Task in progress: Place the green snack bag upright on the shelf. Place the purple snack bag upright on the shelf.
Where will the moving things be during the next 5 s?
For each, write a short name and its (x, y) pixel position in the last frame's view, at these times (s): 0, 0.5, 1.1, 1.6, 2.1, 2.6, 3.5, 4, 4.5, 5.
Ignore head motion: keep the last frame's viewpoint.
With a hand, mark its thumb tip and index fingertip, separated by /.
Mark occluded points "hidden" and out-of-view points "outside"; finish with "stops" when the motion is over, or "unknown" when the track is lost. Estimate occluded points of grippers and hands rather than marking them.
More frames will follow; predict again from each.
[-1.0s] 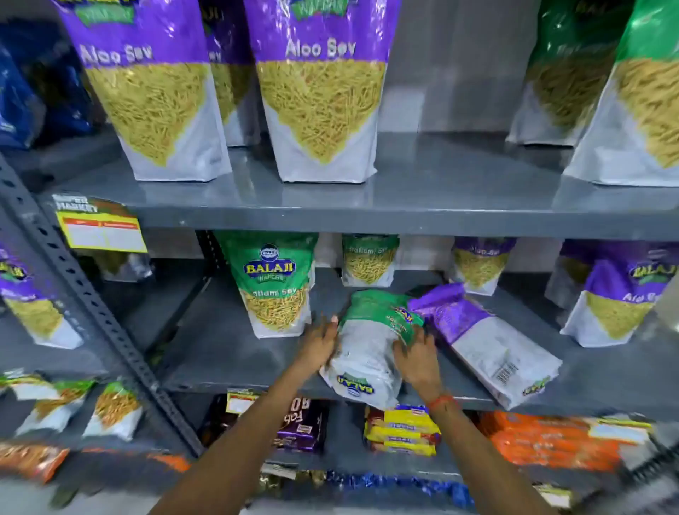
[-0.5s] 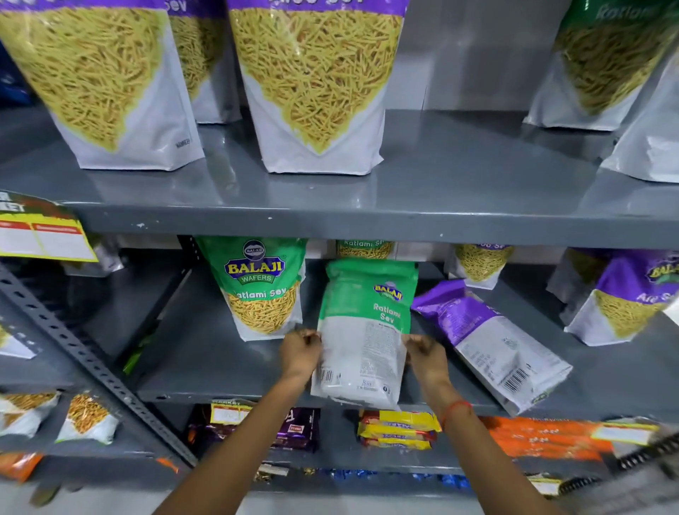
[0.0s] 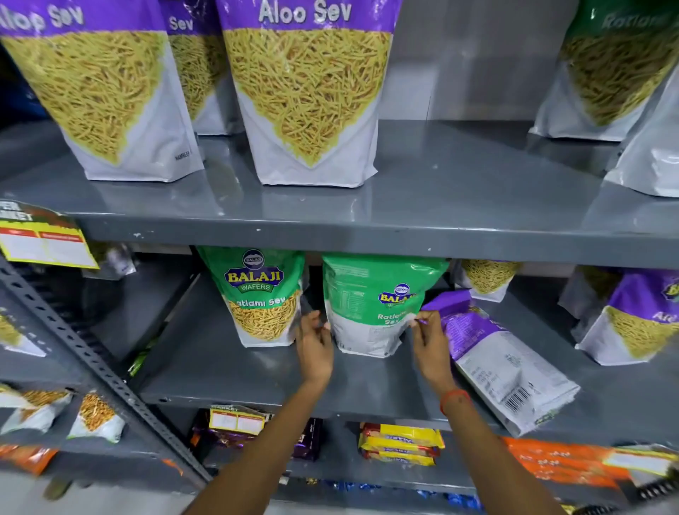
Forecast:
purple Aloo Sev snack bag: (499, 361) (499, 361) (499, 361) (499, 361) (485, 360) (511, 311) (513, 314) (522, 312) (548, 300) (548, 300)
purple Aloo Sev snack bag: (634, 315) (634, 315) (634, 315) (634, 315) (634, 315) (634, 315) (634, 315) (634, 315) (648, 314) outside
left hand: (323, 329)/(318, 318) (391, 347)/(349, 322) (351, 327)/(344, 315) (407, 344)/(385, 311) (462, 361)/(457, 370) (470, 310)/(471, 310) (503, 331)/(495, 321) (501, 324)/(479, 298) (632, 355)/(579, 305) (669, 406)/(639, 375)
right hand: (413, 324)/(414, 322) (401, 351)/(404, 347) (378, 347)/(391, 312) (434, 309)/(436, 307) (531, 345)/(527, 352) (563, 316)/(553, 315) (521, 355)/(546, 323) (540, 348)/(561, 330) (647, 352)/outside outside

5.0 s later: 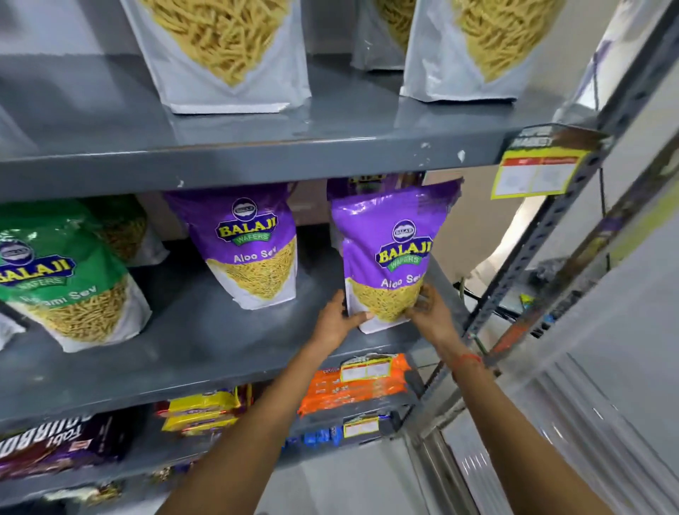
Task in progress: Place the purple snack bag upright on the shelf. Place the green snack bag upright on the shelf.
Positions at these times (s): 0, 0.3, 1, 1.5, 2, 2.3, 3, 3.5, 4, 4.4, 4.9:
green Ratlami Sev snack bag: (55, 278) (55, 278) (55, 278) (55, 278) (55, 278) (55, 278) (80, 280) (54, 322) outside stops
purple Aloo Sev snack bag: (244, 242) (244, 242) (244, 242) (260, 266) (275, 288) (264, 291) stops
purple Aloo Sev snack bag: (393, 255) (401, 266) (415, 277) (415, 277) (415, 277) (415, 277) (415, 277) (415, 277) (415, 277) hidden hidden
green Ratlami Sev snack bag: (6, 327) (6, 327) (6, 327) (6, 327) (6, 327) (6, 327) (6, 327) (6, 327) (6, 327) outside outside
left hand: (369, 318)/(357, 297) (379, 329)/(369, 305) (253, 294)/(192, 266) (251, 327)/(243, 308) (262, 358)/(254, 335) (197, 344)/(147, 304) (64, 344)/(40, 346) (37, 400)/(46, 376) outside outside outside
right hand: (398, 308)/(408, 287) (405, 325)/(424, 299) (292, 287)/(311, 267) (290, 315)/(297, 300) (296, 341)/(311, 326) (237, 353)/(229, 353) (116, 321)/(128, 306) (99, 369)/(111, 351) outside outside/(6, 309) outside

